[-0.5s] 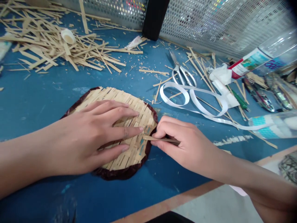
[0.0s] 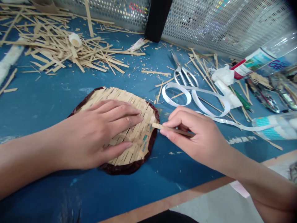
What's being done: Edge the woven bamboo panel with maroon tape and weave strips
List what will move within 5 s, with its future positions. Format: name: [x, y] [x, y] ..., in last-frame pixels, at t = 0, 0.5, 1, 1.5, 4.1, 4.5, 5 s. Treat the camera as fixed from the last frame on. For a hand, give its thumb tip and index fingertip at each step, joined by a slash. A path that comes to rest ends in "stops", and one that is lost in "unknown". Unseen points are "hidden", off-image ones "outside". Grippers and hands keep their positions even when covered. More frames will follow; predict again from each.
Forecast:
woven bamboo panel with maroon edging: [117, 130] [115, 130] [117, 130] [116, 130] [77, 55] [129, 127] [133, 121]
long folded bamboo strip: [183, 132] [179, 129] [182, 134] [173, 140] [210, 99] [180, 129] [182, 126]
left hand: [129, 145]/[147, 122] [129, 145]/[145, 124] [128, 144]/[144, 123] [128, 142]/[144, 132] [55, 79]/[78, 92] [145, 205]/[127, 211] [154, 124]/[139, 127]
right hand: [163, 131]/[167, 135] [164, 127]/[167, 132] [162, 135]/[166, 139] [159, 134]/[162, 140] [202, 105]/[196, 100] [165, 133]/[165, 130] [172, 128]/[169, 127]

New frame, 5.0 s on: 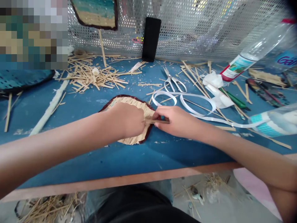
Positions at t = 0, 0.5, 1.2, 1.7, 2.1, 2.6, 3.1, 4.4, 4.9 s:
woven bamboo panel with maroon edging: [128, 119] [126, 114] [126, 114] [124, 115] [124, 117] [124, 118] hidden [120, 123] [114, 126]
long folded bamboo strip: [165, 122] [166, 124] [161, 124] [163, 123] [168, 123] [173, 126] [166, 122] [165, 121] [165, 119]
left hand: [141, 120]/[133, 124] [141, 126]/[139, 130] [141, 124]/[137, 130] [144, 123]/[135, 121] stops
right hand: [157, 124]/[155, 124] [156, 125]/[156, 124] [155, 123]/[154, 125] [153, 124]/[152, 121] [158, 123]/[159, 119] [167, 112]/[158, 98] [154, 122]/[155, 122] [153, 123]/[155, 121] [151, 122]/[154, 122]

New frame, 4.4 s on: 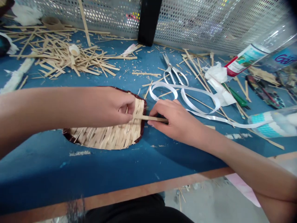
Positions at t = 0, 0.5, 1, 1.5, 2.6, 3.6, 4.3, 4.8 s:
woven bamboo panel with maroon edging: [106, 123] [99, 125] [103, 131] [105, 131] [108, 136] [108, 138] [109, 136] [113, 139]
left hand: [127, 115]/[123, 114] [125, 99]/[119, 91] [132, 101]/[128, 99] [134, 101]/[132, 97] [135, 103]/[132, 101] [139, 108]/[136, 103] [137, 106]/[134, 101] [140, 108]/[139, 103]
right hand: [148, 121]/[151, 119] [146, 122]/[150, 121] [151, 128]/[155, 126] [151, 129]/[159, 126] [151, 130]/[163, 133] [151, 131]/[165, 134] [153, 129]/[164, 134] [152, 130]/[166, 135]

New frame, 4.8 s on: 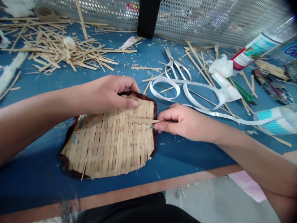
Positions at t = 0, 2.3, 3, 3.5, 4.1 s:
long folded bamboo strip: [167, 121] [149, 121] [199, 109] [199, 111] [196, 111]
right hand: [152, 127]/[168, 133] [167, 117]/[153, 121] [155, 123]/[149, 124] [154, 122]/[148, 124] [152, 129]/[148, 128]

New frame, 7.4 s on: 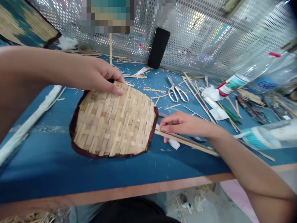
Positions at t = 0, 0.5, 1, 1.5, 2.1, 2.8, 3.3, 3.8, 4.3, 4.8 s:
woven bamboo panel with maroon edging: [114, 120] [116, 118] [124, 114] [129, 119] [135, 122] [148, 127] [123, 132] [127, 133] [126, 133] [125, 132]
long folded bamboo strip: [187, 142] [206, 147] [190, 141] [193, 152] [193, 150] [181, 133] [173, 122] [169, 124] [170, 125] [167, 124]
left hand: [124, 94]/[117, 90] [124, 94]/[118, 92] [129, 93]/[124, 92] [136, 96]/[129, 93] [140, 97]/[132, 96] [146, 100]/[136, 98] [88, 163]/[115, 158] [131, 131]/[130, 129] [132, 131]/[133, 125] [131, 131]/[131, 129]
right hand: [160, 131]/[163, 137] [164, 132]/[158, 133] [163, 130]/[158, 130] [160, 132]/[164, 135] [158, 136]/[163, 139] unknown

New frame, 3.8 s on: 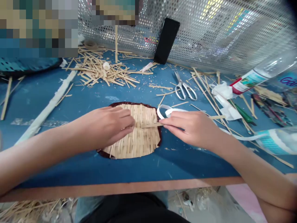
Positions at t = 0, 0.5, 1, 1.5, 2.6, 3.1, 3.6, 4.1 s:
woven bamboo panel with maroon edging: [131, 131] [130, 130] [129, 129] [129, 130] [128, 123] stops
long folded bamboo strip: [174, 123] [176, 124] [172, 122] [171, 122] [175, 108] [182, 120] [176, 119] [176, 117]
left hand: [135, 129]/[134, 126] [136, 129]/[137, 122] [135, 129]/[135, 126] [135, 129]/[135, 126] [102, 91]/[121, 88] [128, 124]/[132, 108] [128, 125]/[133, 109] [131, 126]/[135, 111]
right hand: [168, 126]/[160, 125] [167, 129]/[161, 127] [168, 128]/[162, 125] [162, 126]/[157, 127] [170, 109]/[167, 113] [164, 123]/[159, 121] [160, 120]/[154, 119] [158, 121]/[154, 120]

